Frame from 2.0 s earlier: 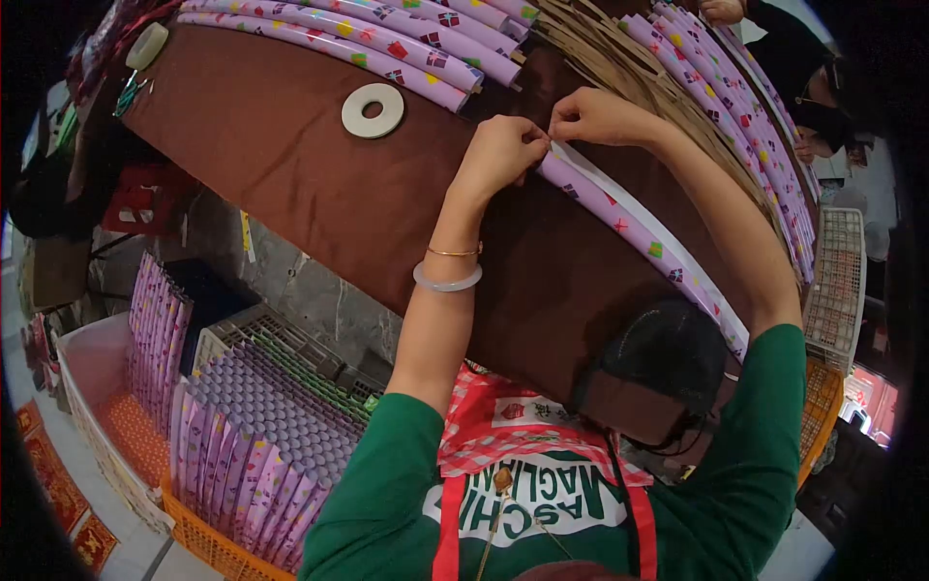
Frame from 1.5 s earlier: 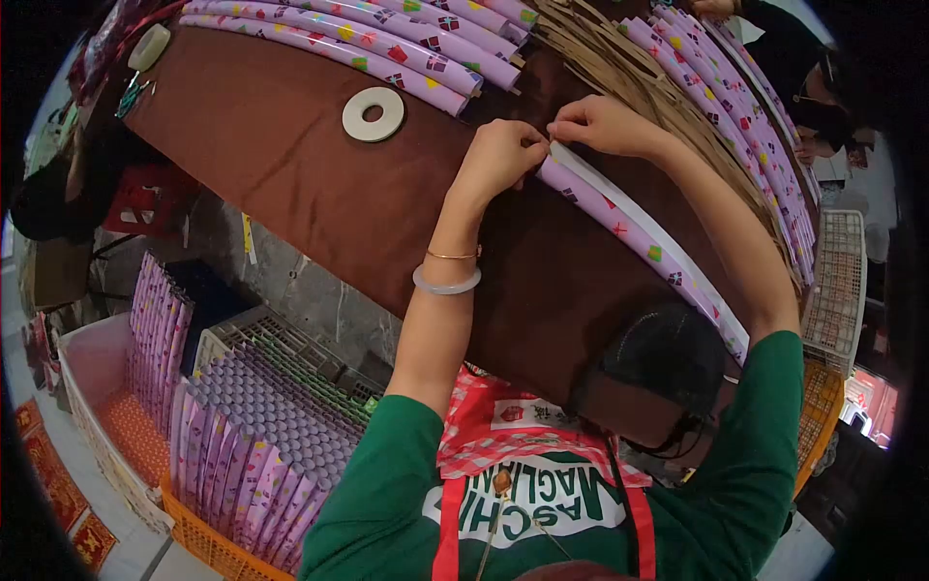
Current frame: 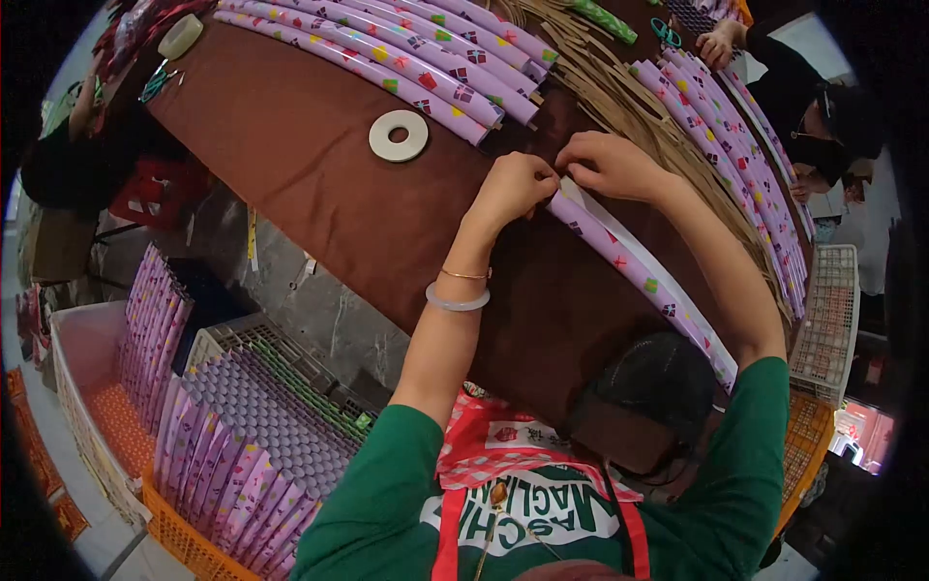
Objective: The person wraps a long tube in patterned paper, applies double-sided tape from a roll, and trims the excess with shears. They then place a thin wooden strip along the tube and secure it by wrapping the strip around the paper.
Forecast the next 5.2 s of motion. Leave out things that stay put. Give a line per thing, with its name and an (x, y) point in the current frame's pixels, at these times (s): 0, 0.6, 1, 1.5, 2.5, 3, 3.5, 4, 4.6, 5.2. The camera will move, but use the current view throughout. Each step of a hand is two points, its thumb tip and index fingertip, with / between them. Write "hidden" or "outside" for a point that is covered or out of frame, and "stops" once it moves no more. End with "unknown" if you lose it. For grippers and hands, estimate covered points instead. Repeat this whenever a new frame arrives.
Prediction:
purple patterned paper-wrapped tube with white flap: (652, 282) (652, 282) (662, 295) (661, 297) (669, 310) (701, 342) (696, 341) (691, 335) (685, 327) (685, 325)
teal-handled shears: hidden hidden (739, 454) (739, 454) (739, 454) (739, 454) (739, 454) (739, 454) (734, 457) (712, 426)
white tape backing strip: hidden hidden hidden hidden (749, 427) (729, 422) (695, 397) (735, 442) (725, 432) (725, 432)
left hand: (555, 183)/(553, 184) (558, 182)/(551, 184) (559, 183)/(551, 186) (560, 183)/(554, 186) (557, 176)/(543, 178) (621, 283)/(634, 272) (636, 286)/(655, 271) (642, 289)/(659, 278) (645, 296)/(670, 279) (711, 380)/(714, 366)
right hand: (572, 175)/(570, 168) (571, 175)/(573, 170) (569, 171)/(569, 170) (569, 174)/(567, 171) (731, 436)/(729, 433) (720, 427)/(725, 423) (702, 410)/(701, 404) (724, 462)/(723, 463) (731, 466)/(735, 461) (698, 449)/(735, 415)

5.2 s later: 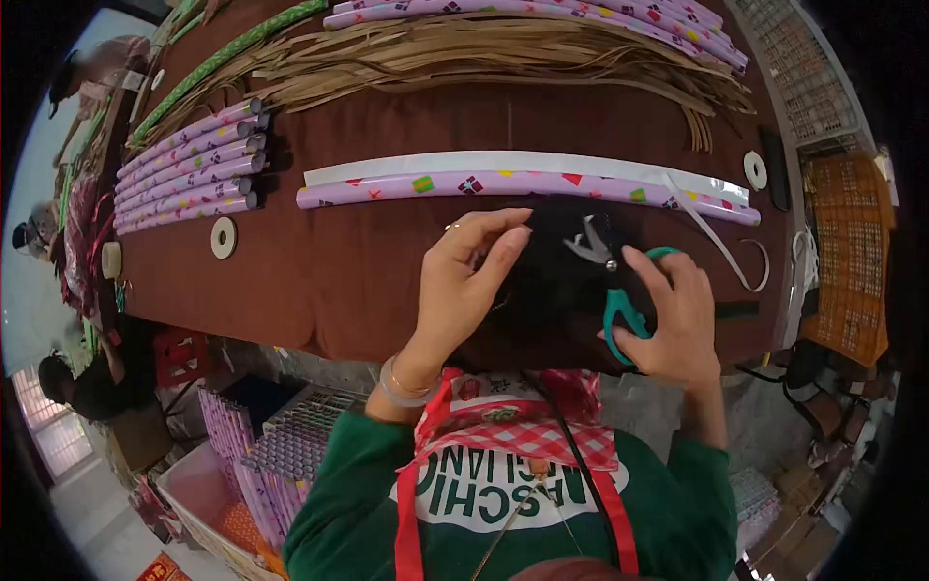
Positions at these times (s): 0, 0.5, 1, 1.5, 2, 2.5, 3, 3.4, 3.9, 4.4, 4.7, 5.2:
teal-handled shears: (617, 283) (575, 306) (570, 319) (564, 348) (519, 406) (533, 391) (603, 354) (630, 235) (605, 214) (600, 217) (587, 214) (582, 212)
left hand: (517, 236)/(522, 213) (501, 295)/(495, 290) (491, 292)/(487, 286) (418, 329)/(422, 333) (337, 389)/(324, 390) (341, 387)/(332, 381) (488, 179)/(495, 162) (544, 145)/(541, 138) (543, 155)/(553, 144) (544, 161)/(546, 147) stops
right hand: (622, 323)/(631, 251) (590, 336)/(568, 288) (586, 346)/(566, 302) (583, 377)/(562, 335) (534, 430)/(495, 382) (537, 412)/(510, 363) (589, 400)/(592, 330) (636, 252)/(649, 214) (617, 226)/(624, 191) (616, 227)/(621, 200) (600, 227)/(607, 201) (591, 218)/(607, 200)

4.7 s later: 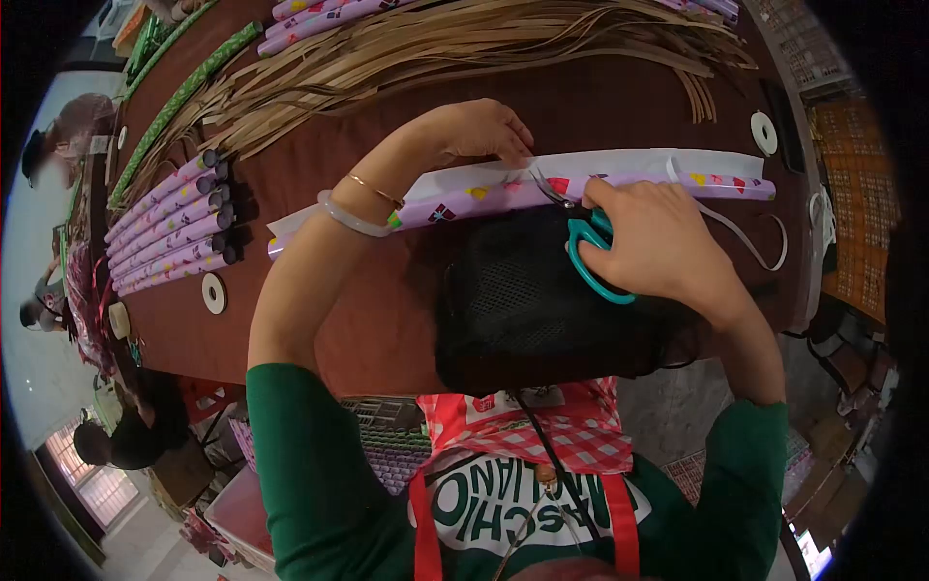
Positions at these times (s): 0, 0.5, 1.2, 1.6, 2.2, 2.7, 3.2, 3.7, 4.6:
purple patterned paper-wrapped tube with white flap: (518, 192) (517, 192) (519, 191) (520, 191) (519, 191) (520, 191) (522, 189) (577, 185) (532, 190)
teal-handled shears: (579, 225) (571, 225) (572, 221) (564, 222) (556, 219) (574, 236) (762, 252) (806, 230) (802, 233)
left hand: (523, 167)/(527, 144) (527, 169)/(529, 149) (519, 166)/(525, 152) (518, 165)/(525, 150) (520, 168)/(523, 148) (519, 169)/(524, 149) (525, 167)/(524, 138) (514, 163)/(510, 123) (515, 162)/(509, 119)
right hand: (593, 245)/(600, 209) (581, 239)/(600, 208) (580, 234)/(596, 203) (576, 233)/(596, 205) (565, 230)/(584, 201) (585, 248)/(605, 221) (751, 261)/(767, 238) (802, 240)/(816, 222) (600, 202)/(596, 173)

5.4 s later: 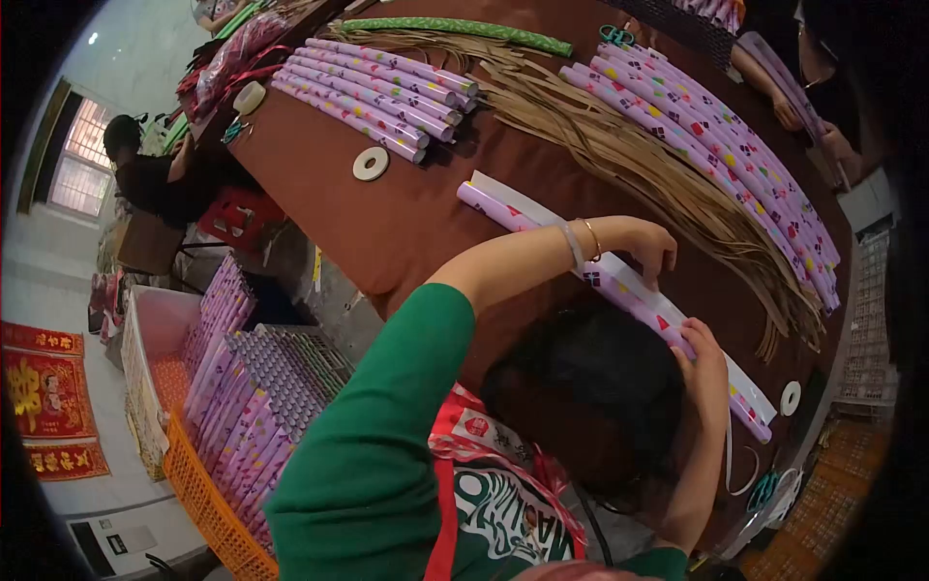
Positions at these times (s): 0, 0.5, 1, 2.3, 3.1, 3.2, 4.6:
purple patterned paper-wrapped tube with white flap: (639, 298) (642, 302) (639, 305) (651, 318) (648, 303) stops
left hand: (651, 294)/(663, 269) (552, 214)/(562, 196) (524, 242)/(534, 222) (530, 248)/(543, 225) (533, 244)/(537, 229) (532, 243)/(536, 230) (426, 278)/(420, 257)
right hand: (676, 349)/(684, 331) (676, 348)/(685, 330) (680, 362)/(686, 333) (713, 398)/(738, 384) (720, 395)/(736, 380) (720, 395)/(737, 380) (587, 163)/(599, 158)

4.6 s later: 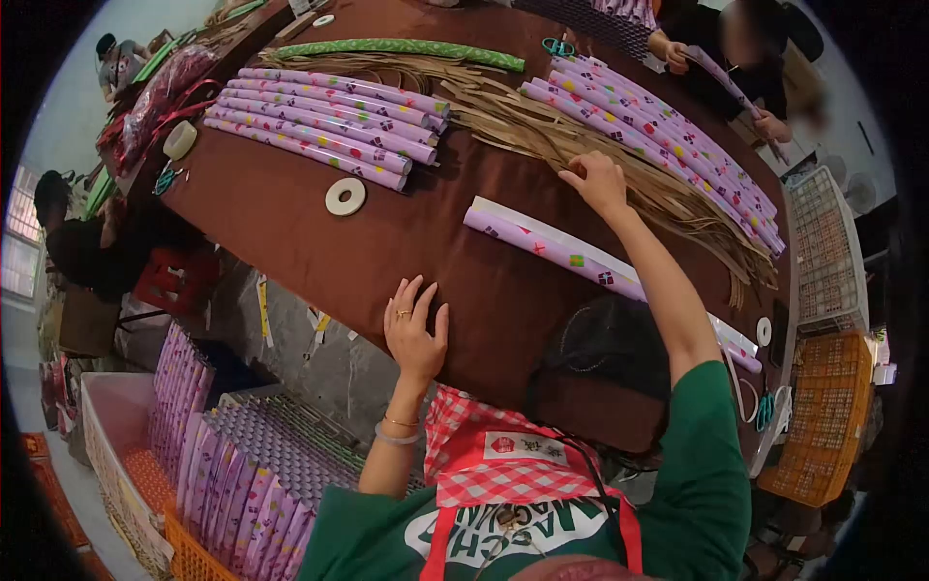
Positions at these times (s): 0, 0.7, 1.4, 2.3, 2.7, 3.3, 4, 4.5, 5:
thin wooden strip: hidden (720, 235) (676, 446) (663, 368) (659, 380) (673, 397) (694, 329) (686, 298) (661, 275)
left hand: (443, 308)/(433, 288) (440, 306)/(426, 284) (531, 453)/(546, 466) (502, 313)/(503, 303) (507, 308)/(510, 307) (469, 295)/(469, 289) (480, 218)/(481, 217) (483, 187)/(482, 183) (469, 192)/(466, 189)
right hand: (567, 172)/(576, 166) (754, 201)/(758, 196) (681, 447)/(679, 454) (683, 380)/(679, 389) (681, 388)/(674, 398) (693, 403)/(685, 413) (714, 340)/(712, 352) (705, 308)/(703, 316) (680, 284)/(680, 293)

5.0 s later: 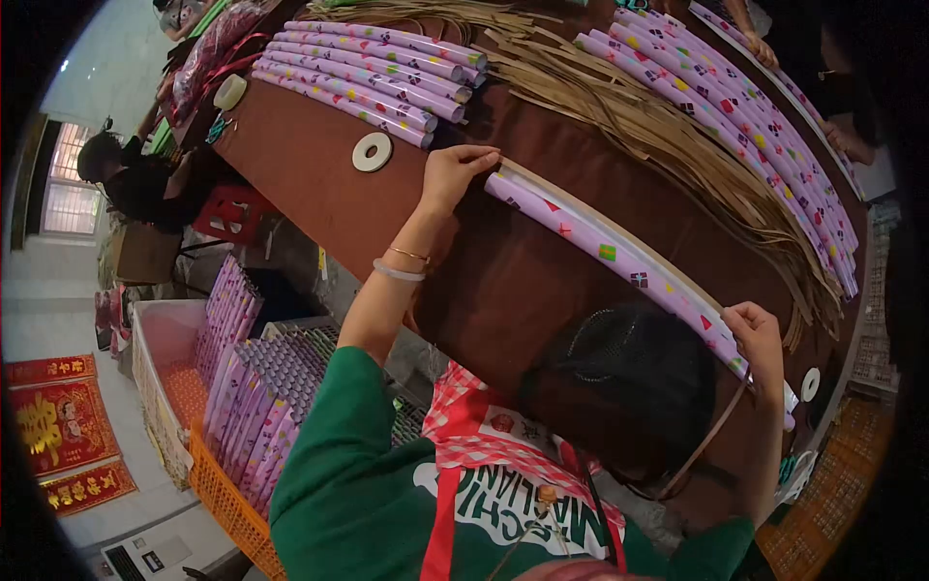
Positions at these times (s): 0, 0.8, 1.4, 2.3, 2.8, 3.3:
purple patterned paper-wrapped tube with white flap: (671, 293) (671, 293) (671, 293) (671, 293) (671, 293) (692, 317)
thin wooden strip: (704, 295) (701, 295) (703, 296) (707, 401) (753, 398) (714, 461)
left hand: (495, 156)/(494, 151) (494, 161)/(490, 157) (497, 163)/(492, 161) (465, 225)/(466, 229) (533, 280)/(522, 283) (726, 359)/(719, 357)
right hand: (727, 311)/(725, 320) (723, 314)/(721, 323) (722, 313)/(721, 322) (723, 421)/(718, 426) (768, 405)/(776, 401) (756, 398)/(761, 398)

